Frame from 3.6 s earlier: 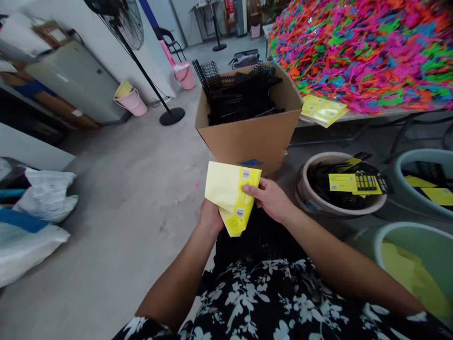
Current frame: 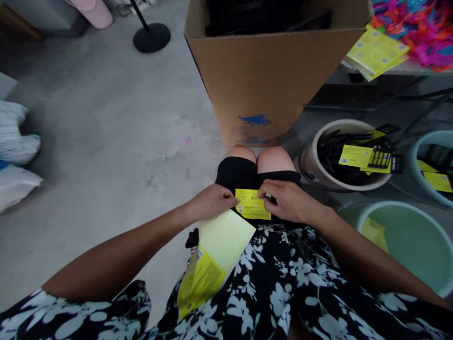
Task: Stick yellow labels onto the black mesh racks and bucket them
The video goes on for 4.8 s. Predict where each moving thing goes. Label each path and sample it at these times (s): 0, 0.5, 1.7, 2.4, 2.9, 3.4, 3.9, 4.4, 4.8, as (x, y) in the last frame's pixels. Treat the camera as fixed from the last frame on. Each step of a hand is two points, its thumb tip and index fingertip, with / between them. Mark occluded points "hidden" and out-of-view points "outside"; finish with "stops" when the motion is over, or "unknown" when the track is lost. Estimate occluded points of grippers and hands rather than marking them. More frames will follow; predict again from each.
pale yellow label backing sheet: (214, 257) (217, 257) (205, 260) (227, 208) (245, 167) (245, 186) (231, 176) (236, 177) (205, 208)
yellow label: (253, 204) (252, 203) (250, 203) outside outside outside outside outside hidden
yellow label: hidden hidden hidden hidden (266, 166) (264, 168) (278, 162) (288, 158) (298, 154)
black mesh rack: (253, 206) (253, 206) (252, 206) outside hidden hidden hidden hidden hidden
left hand: (239, 202)/(232, 210) (239, 201)/(229, 209) (233, 218)/(223, 210) unknown
right hand: (268, 199)/(261, 199) (263, 199)/(261, 199) (266, 214)/(267, 185) outside (292, 168)/(288, 149) (267, 148)/(263, 146) (249, 178)/(248, 170) (264, 164)/(257, 166) (320, 149)/(313, 154)

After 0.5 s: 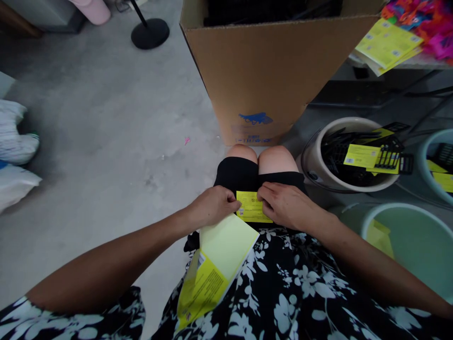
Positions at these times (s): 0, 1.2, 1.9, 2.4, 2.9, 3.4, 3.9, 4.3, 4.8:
pale yellow label backing sheet: (216, 264) (203, 267) (227, 213) (246, 169) (246, 190) (230, 178) (237, 179) (202, 214) (157, 258)
yellow label: (253, 207) (251, 206) outside outside outside outside outside hidden hidden
yellow label: hidden hidden hidden (268, 168) (267, 170) (281, 164) (293, 159) (304, 155) (251, 226)
black mesh rack: (255, 208) (253, 208) outside hidden hidden hidden hidden hidden hidden
left hand: (239, 204)/(229, 213) (233, 222)/(223, 213) unknown
right hand: (265, 202)/(262, 202) (268, 217)/(269, 187) outside (297, 170)/(292, 149) (270, 149)/(265, 146) (251, 181)/(249, 172) (267, 166)/(259, 168) (329, 150)/(320, 155) (277, 221)/(263, 220)

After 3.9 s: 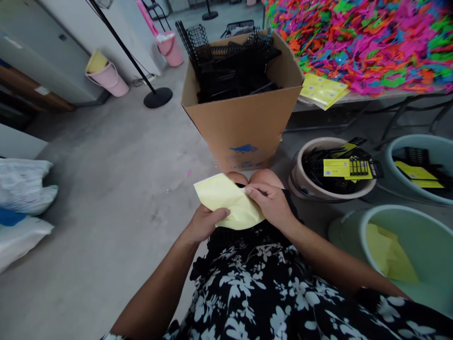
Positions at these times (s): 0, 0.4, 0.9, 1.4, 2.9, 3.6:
pale yellow label backing sheet: (229, 201) (204, 233) (169, 277) (202, 272) (209, 272) (205, 282)
yellow label: (267, 180) (274, 176) (245, 238) (240, 237) (241, 232) (242, 233)
right hand: (249, 188)/(245, 190) (287, 171)/(285, 175) (264, 231)/(253, 232) (256, 228)/(247, 230) (253, 226)/(247, 225) (255, 227)/(256, 218)

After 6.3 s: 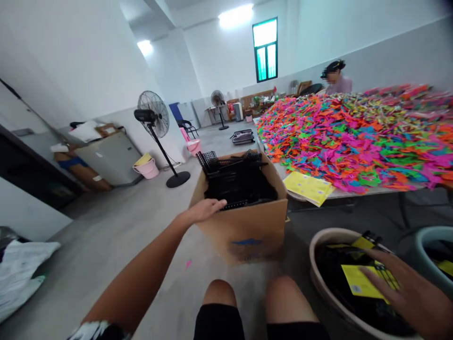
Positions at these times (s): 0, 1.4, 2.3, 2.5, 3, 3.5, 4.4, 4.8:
large cardboard box: (241, 206) (245, 221) (246, 219) stops
left hand: (226, 205)/(219, 211) (218, 235)/(222, 219) (214, 237)/(222, 225) (215, 238)/(221, 230) (214, 240)/(220, 232) (217, 241)/(222, 229) (216, 235)/(219, 226) (217, 235)/(220, 226)
right hand: (349, 274)/(340, 262) (237, 231)/(246, 212) (228, 207)/(234, 210) (230, 215)/(230, 199) (239, 200)/(236, 192) (237, 207)/(236, 194) (237, 197)/(232, 189) (239, 201)/(233, 187)

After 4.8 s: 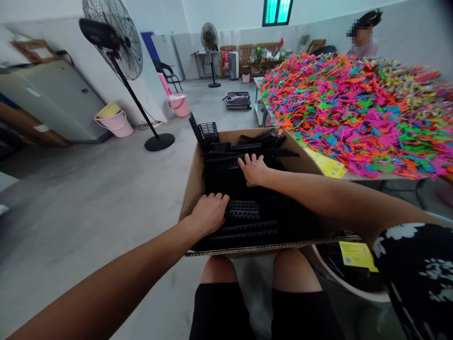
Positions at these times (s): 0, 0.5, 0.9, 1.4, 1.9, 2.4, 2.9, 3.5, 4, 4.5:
large cardboard box: (256, 195) (255, 195) (254, 196) (252, 197) (256, 198) (254, 197) (257, 197) (257, 201) (262, 218) (262, 218)
small stack of black mesh racks: (241, 210) (241, 210) (241, 210) (241, 210) (241, 210) (241, 210) (241, 210) (233, 191) (235, 220) outside
thick stack of black mesh racks: (232, 165) (228, 162) (226, 162) (223, 158) (225, 150) (219, 159) (221, 161) (231, 105) (380, 218) outside
left hand: (222, 216)/(225, 205) (222, 214)/(225, 205) (222, 213)/(225, 206) (222, 213)/(227, 203) (218, 213)/(224, 201) (220, 219)/(223, 206) (221, 218)/(226, 207) (219, 205)/(224, 193) (251, 239)/(244, 204) outside/(247, 337)
right hand: (245, 177)/(238, 160) (245, 170)/(238, 156) (244, 171)/(234, 151) (236, 167)/(229, 152) (241, 160)/(233, 147) (235, 164)/(226, 148) (234, 165)/(224, 152) (247, 136)/(246, 110) (382, 246)/(333, 204) outside/(391, 322)

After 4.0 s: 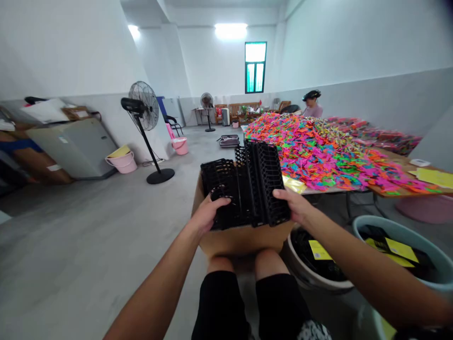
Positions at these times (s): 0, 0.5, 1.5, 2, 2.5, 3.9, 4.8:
small stack of black mesh racks: (222, 192) (222, 260) (216, 327) outside outside (257, 321) outside
thick stack of black mesh racks: (263, 183) (289, 225) (274, 294) (264, 312) (259, 323) (295, 300) (266, 318)
left hand: (228, 202)/(227, 193) (222, 269)/(230, 256) (210, 332)/(222, 311) (236, 323)/(246, 327) (226, 316)/(238, 315) (256, 319)/(249, 305) outside/(261, 323)
right hand: (269, 194)/(263, 189) (304, 243)/(294, 239) (291, 313)/(277, 288) (288, 335)/(270, 301) outside/(264, 320) (312, 318)/(299, 303) (282, 339)/(260, 304)

